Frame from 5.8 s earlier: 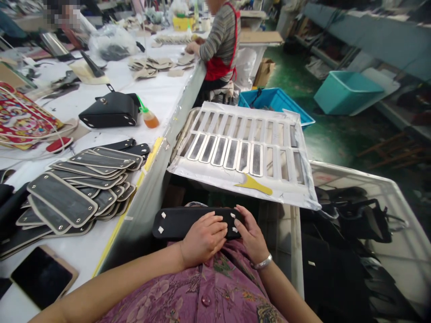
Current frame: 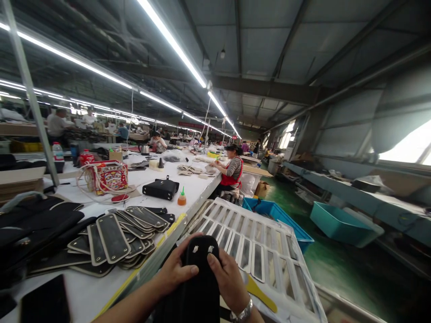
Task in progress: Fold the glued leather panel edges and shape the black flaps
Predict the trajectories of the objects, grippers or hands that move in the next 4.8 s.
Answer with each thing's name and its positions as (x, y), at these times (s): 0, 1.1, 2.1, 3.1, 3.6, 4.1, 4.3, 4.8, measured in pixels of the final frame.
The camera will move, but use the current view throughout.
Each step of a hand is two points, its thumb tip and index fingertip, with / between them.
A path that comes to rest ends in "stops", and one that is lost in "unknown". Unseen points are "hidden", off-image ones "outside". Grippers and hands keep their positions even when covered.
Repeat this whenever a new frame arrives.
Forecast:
black leather bag: (199, 283) (197, 272) (176, 278) (179, 281) (181, 284) (181, 279) (181, 277) (181, 275)
left hand: (197, 268)/(200, 235) (201, 259)/(200, 230) (195, 241)/(203, 242) (207, 249)/(210, 243) (208, 252)/(212, 250) (198, 229)/(211, 238) (190, 241)/(206, 234) (200, 259)/(203, 237)

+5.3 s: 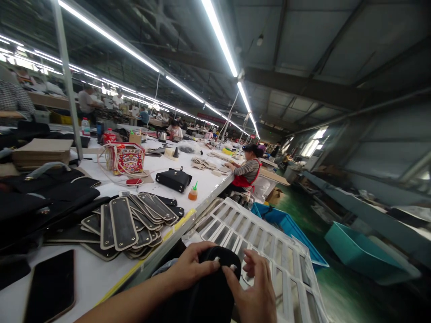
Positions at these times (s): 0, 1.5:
black leather bag: (205, 289) (206, 304)
left hand: (220, 264)/(223, 255) (233, 258)/(228, 265)
right hand: (229, 265)/(241, 253) (229, 275)/(224, 286)

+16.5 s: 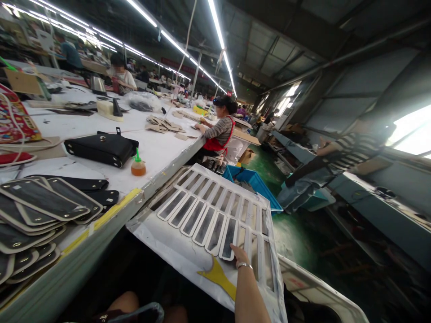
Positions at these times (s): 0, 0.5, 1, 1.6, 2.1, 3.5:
black leather bag: (131, 317) (131, 317) (131, 317) (131, 317) (131, 317) outside
cream-edged glued panel with black flap: hidden hidden (145, 277) outside outside outside

